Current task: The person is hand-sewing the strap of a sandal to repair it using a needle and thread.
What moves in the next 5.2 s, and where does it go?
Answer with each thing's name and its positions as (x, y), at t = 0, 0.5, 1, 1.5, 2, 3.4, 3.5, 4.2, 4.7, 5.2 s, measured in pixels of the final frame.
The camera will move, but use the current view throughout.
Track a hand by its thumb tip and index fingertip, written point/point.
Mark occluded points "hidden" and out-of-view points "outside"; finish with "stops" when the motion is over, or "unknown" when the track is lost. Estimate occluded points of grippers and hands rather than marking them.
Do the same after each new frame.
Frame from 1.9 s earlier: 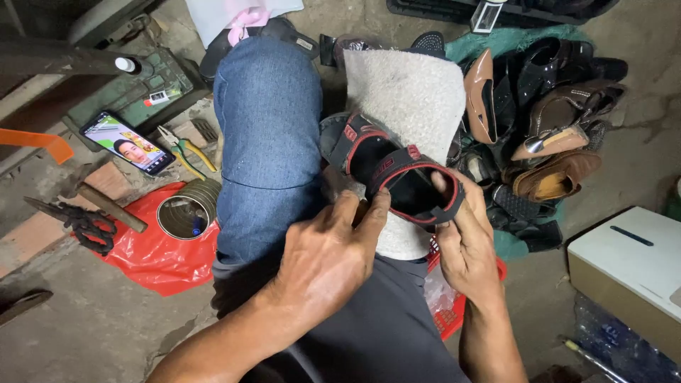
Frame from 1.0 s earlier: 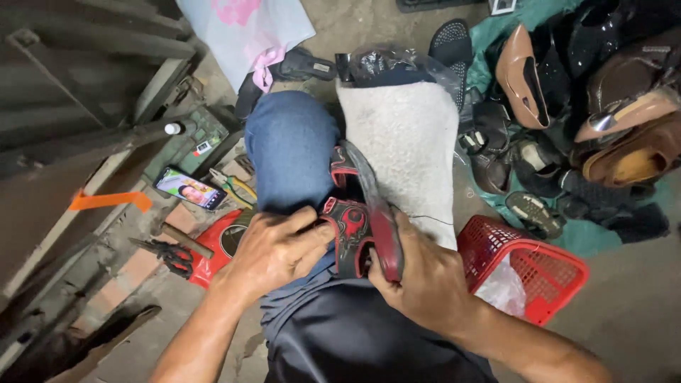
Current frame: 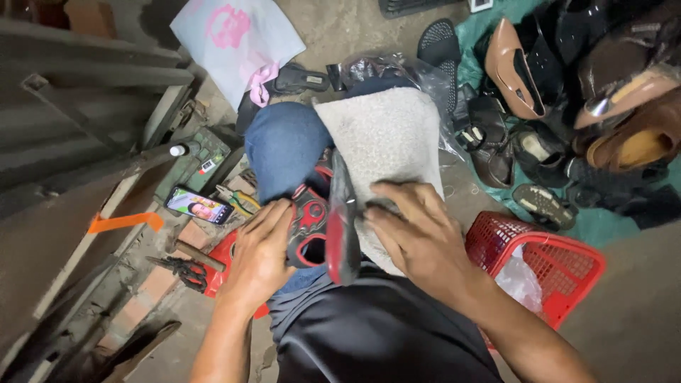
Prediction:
black and red sandal: (325, 218) (373, 206) (375, 207) (380, 196) (380, 200) (356, 178) (356, 178) (366, 219) (348, 225) (384, 178)
sewing awl needle: hidden hidden hidden hidden hidden (289, 206) (286, 215) (292, 221) (287, 223) (324, 214)
thin black thread: hidden hidden hidden hidden hidden (387, 185) (372, 198) (313, 219) (278, 232) hidden
left hand: (290, 250)/(294, 208) (340, 248)/(335, 202) (334, 218)/(334, 201) (337, 201)/(336, 193) (334, 211)/(331, 205) (292, 211)/(276, 227) (287, 219)/(275, 231) (291, 226)/(280, 241) (288, 223)/(281, 238) (313, 221)/(304, 225)
right hand: (371, 224)/(369, 212) (399, 203)/(392, 186) (414, 215)/(408, 171) (409, 207)/(404, 192) (406, 216)/(396, 199) unknown

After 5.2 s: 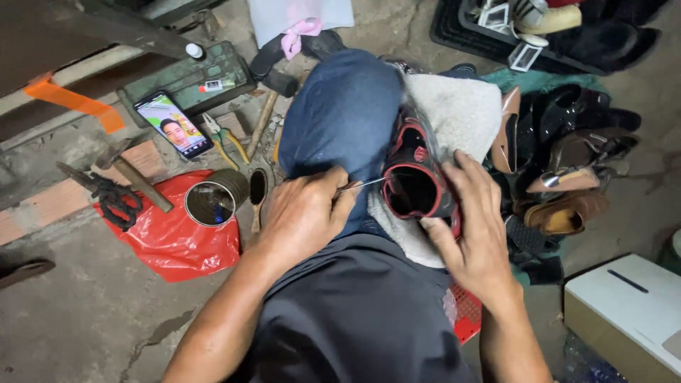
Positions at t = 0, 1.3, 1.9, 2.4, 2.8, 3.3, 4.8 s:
black and red sandal: (418, 170) (414, 166) (419, 164) (411, 170) (398, 178) (400, 184) (386, 186)
sewing awl needle: (364, 184) (409, 193) (420, 175) (242, 197) (130, 211) (354, 206) hidden
left hand: (352, 188)/(336, 191) (395, 190)/(391, 184) (410, 172)/(413, 172) (273, 284)/(275, 279) (144, 225)/(134, 222) (347, 196)/(344, 171) (362, 231)/(384, 216)
right hand: (423, 220)/(446, 166) (429, 217)/(446, 159) (433, 210)/(448, 155) (419, 223)/(449, 157) (431, 238)/(437, 194) (496, 191)/(485, 209) (428, 201)/(434, 194)

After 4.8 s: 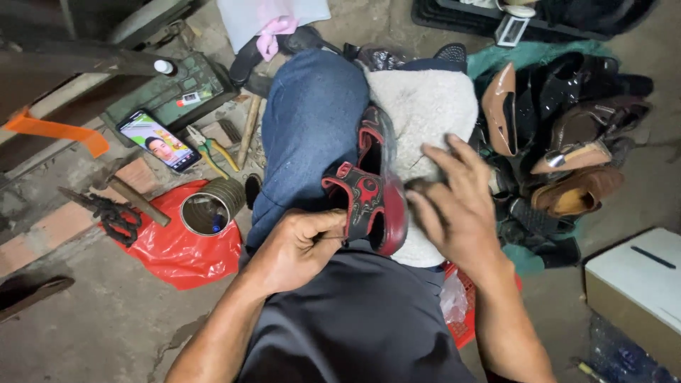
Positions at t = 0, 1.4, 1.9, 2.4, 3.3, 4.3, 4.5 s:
black and red sandal: (370, 186) (410, 173) (400, 167) (403, 170) (387, 188) (336, 191) (327, 188)
thin black thread: hidden hidden (307, 194) hidden hidden hidden (416, 170)
left hand: (342, 238)/(363, 221) (365, 242)/(387, 208) (359, 268)/(387, 233) (385, 234)/(406, 191) (344, 222)/(367, 200) (300, 208)/(310, 180) (294, 216)/(309, 174)
right hand: (412, 200)/(418, 193) (466, 217)/(451, 195) (471, 201)/(447, 215) (453, 210)/(438, 199) (409, 220)/(428, 183) (380, 248)/(416, 195) (477, 173)/(497, 160)

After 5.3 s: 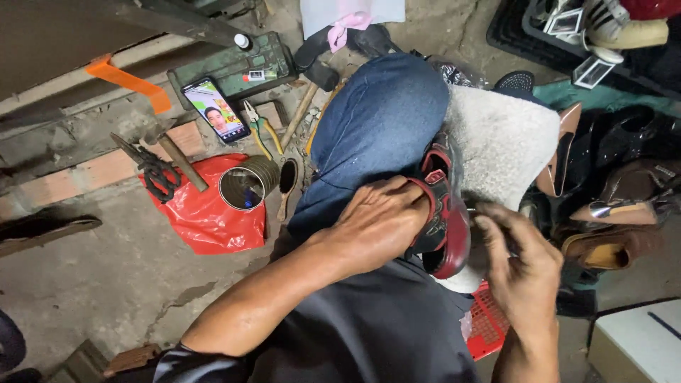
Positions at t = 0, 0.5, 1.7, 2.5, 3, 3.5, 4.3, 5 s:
black and red sandal: (444, 207) (440, 204) (443, 204) (414, 193) (421, 206) (421, 206) (478, 201) (498, 207)
sewing awl needle: hidden hidden hidden (355, 201) (355, 209) (357, 206) (410, 229) (470, 228)
left hand: (405, 224)/(420, 207) (403, 210)/(410, 199) (401, 222)/(409, 208) (356, 213)/(330, 207) (361, 218)/(328, 224) (357, 216)/(342, 224) (418, 229)/(430, 224) (444, 201)/(428, 220)
right hand: (483, 226)/(489, 207) (493, 227)/(491, 209) (477, 234)/(475, 216) (455, 229)/(469, 199) (468, 258)/(446, 244) (404, 280)/(457, 213) (499, 252)/(489, 213) (481, 251)/(482, 221)

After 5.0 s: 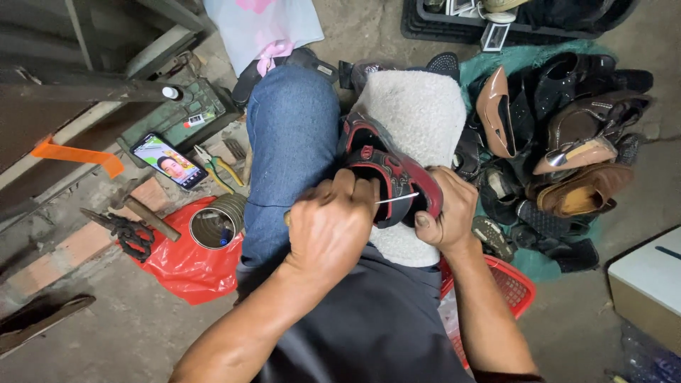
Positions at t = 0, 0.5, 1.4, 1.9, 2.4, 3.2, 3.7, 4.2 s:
black and red sandal: (392, 170) (390, 171) (360, 187) (366, 185) (366, 185) (366, 185) (366, 185) (355, 186)
sewing awl needle: (395, 199) (293, 217) (195, 234) hidden hidden hidden hidden (305, 199)
thin black thread: hidden (273, 197) (434, 184) (442, 186) (454, 186) (454, 186) hidden hidden
left hand: (365, 181)/(358, 202) (363, 241)/(359, 235) (204, 240)/(204, 240) (166, 177)/(131, 161) (170, 159)/(140, 147) (151, 160)/(139, 147) (220, 200)/(221, 190) (298, 188)/(296, 174)
right hand: (412, 217)/(417, 193) (436, 207)/(423, 187) (558, 177)/(542, 201) (489, 189)/(503, 183) (471, 197)/(485, 189) (469, 195)/(480, 183) (405, 205)/(413, 201) (349, 250)/(382, 176)

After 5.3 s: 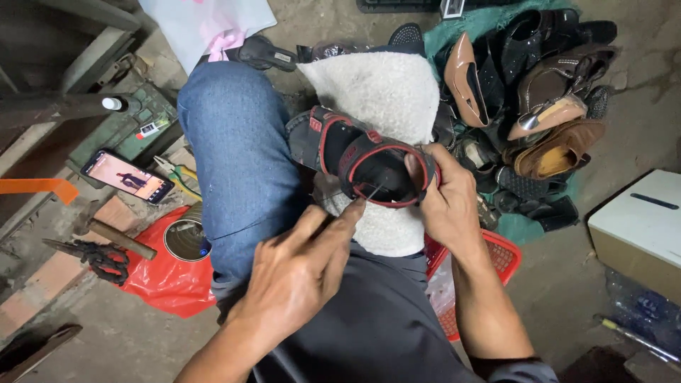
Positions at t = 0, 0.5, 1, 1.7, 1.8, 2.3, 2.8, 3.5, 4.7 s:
black and red sandal: (362, 156) (361, 154) (359, 152) (357, 177) (356, 177) (351, 167) (294, 179) (331, 188) (338, 187)
sewing awl needle: (369, 196) (353, 194) (352, 191) hidden hidden hidden hidden hidden hidden
thin black thread: hidden hidden hidden hidden hidden hidden (371, 178) (390, 181) hidden
left hand: (341, 239)/(356, 203) (353, 221)/(364, 181) (352, 216)/(362, 179) (323, 232)/(341, 201) (327, 229)/(342, 205) (329, 205)/(337, 197) (246, 206)/(263, 196) (300, 226)/(309, 199) (314, 213)/(315, 204)
right hand: (413, 166)/(410, 163) (412, 157)/(403, 169) (407, 162)/(405, 165) (379, 214)/(390, 187) (379, 212)/(396, 199) (375, 205)/(393, 184) (433, 178)/(427, 196) (341, 235)/(367, 207) (392, 207)/(382, 188)

